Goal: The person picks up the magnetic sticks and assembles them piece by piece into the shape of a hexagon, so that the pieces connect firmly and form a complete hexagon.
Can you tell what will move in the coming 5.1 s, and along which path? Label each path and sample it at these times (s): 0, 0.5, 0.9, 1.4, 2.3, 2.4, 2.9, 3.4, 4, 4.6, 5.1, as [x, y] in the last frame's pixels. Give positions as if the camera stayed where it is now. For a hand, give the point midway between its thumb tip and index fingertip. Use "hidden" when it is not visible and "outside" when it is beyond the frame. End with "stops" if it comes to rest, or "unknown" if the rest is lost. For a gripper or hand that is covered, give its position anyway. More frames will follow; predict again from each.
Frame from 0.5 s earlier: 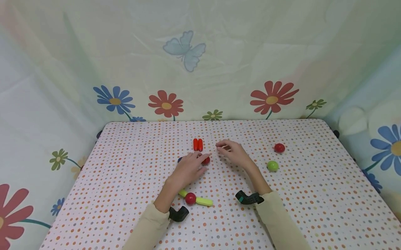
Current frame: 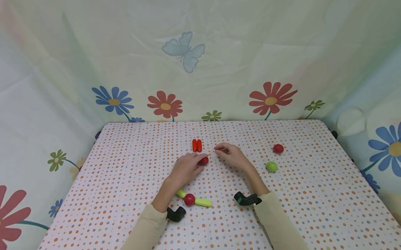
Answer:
red magnetic stick: [199, 145] [199, 145] [199, 145] [199, 145] [203, 146] [204, 145] [211, 149] [215, 156] [214, 159] [214, 160] [211, 162]
right hand: [224, 150] [223, 151] [216, 147] [209, 147] [211, 150] [212, 150] [217, 148] [217, 154] [218, 158] stops

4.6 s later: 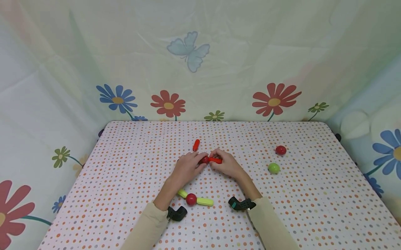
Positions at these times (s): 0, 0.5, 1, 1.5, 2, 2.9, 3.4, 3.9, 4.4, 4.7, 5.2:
green magnetic ball: [274, 168] [274, 168] [274, 168] [274, 168] [274, 168] [274, 168] [274, 168] [274, 168] [273, 168] [270, 167] [242, 165]
right hand: [219, 160] [218, 158] [219, 156] [220, 155] [219, 156] [239, 145] [251, 152] [281, 158] [277, 166] [272, 166] [247, 164]

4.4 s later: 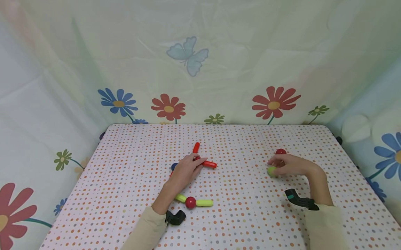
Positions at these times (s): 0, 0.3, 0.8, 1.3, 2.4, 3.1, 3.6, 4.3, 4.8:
red magnetic stick: [210, 165] [210, 164] [210, 164] [210, 164] [210, 165] [204, 166] [191, 164] hidden hidden
green magnetic ball: [273, 171] [270, 170] [242, 168] [227, 167] [221, 168] [215, 167] [200, 162] [201, 164] [198, 163]
left hand: [214, 164] [214, 164] [214, 164] [214, 164] [213, 163] [207, 165] [196, 169] [210, 165] [206, 163]
right hand: [277, 169] [272, 169] [247, 167] [232, 168] [226, 169] stops

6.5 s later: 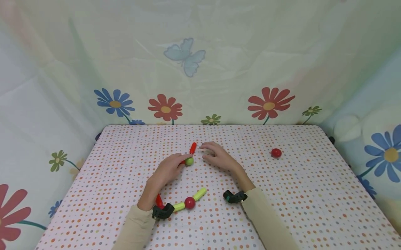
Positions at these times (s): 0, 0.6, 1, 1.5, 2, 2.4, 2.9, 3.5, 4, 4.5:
red magnetic stick: [193, 148] [195, 151] [197, 154] [203, 156] [202, 157] [202, 158] [201, 158] [199, 158] [194, 156] [188, 154]
green magnetic ball: [189, 161] [190, 162] [189, 161] [189, 159] [189, 159] [189, 159] [189, 159] [188, 159] [183, 156] [179, 155]
left hand: [198, 161] [197, 160] [197, 161] [196, 158] [196, 159] [196, 159] [196, 159] [196, 158] [192, 156] [191, 156]
right hand: [210, 152] [203, 155] [202, 156] [206, 155] [205, 158] [205, 158] [204, 159] [204, 157] [217, 152] [252, 143]

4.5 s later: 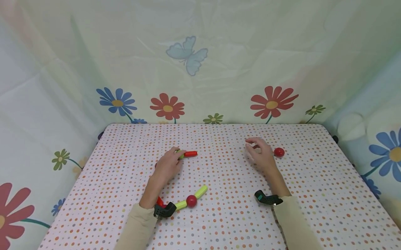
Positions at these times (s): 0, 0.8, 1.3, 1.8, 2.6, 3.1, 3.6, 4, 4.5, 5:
red magnetic stick: [190, 153] [188, 153] [187, 153] [187, 153] [190, 155] [195, 157] [198, 159] [199, 161] [200, 163] [199, 167]
green magnetic ball: [181, 154] [180, 154] [179, 154] [179, 154] [182, 156] [186, 158] [188, 160] [189, 161] stops
red magnetic ball: [279, 152] [278, 150] [276, 149] [272, 150] [249, 151] [215, 160] [212, 162] [211, 163] [210, 166] [209, 172]
left hand: [193, 156] [192, 154] [191, 154] [191, 154] [195, 156] [199, 158] [201, 160] [202, 161] [203, 162] [204, 165]
right hand: [255, 143] [280, 147] [278, 146] [277, 145] [252, 150] [221, 159] [218, 161] [216, 162] [217, 165] [216, 171]

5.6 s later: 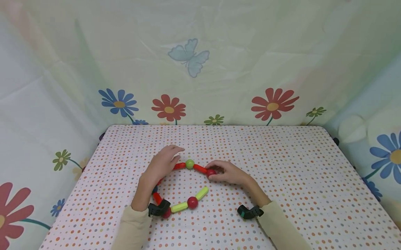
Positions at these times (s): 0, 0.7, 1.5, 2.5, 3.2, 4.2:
magnetic stick and ball assembly: [180, 185] [181, 184] [183, 181] [184, 177] [184, 177] [187, 178]
red magnetic stick: [180, 166] [179, 164] [182, 159] [182, 159] [182, 159] [187, 159]
green magnetic ball: [190, 164] [191, 162] [194, 158] [194, 158] [194, 158] [198, 159]
left hand: [190, 155] [177, 167] [204, 199] [208, 194] [172, 176] [177, 171]
right hand: [216, 173] [216, 172] [218, 168] [221, 167] [220, 172] [217, 182]

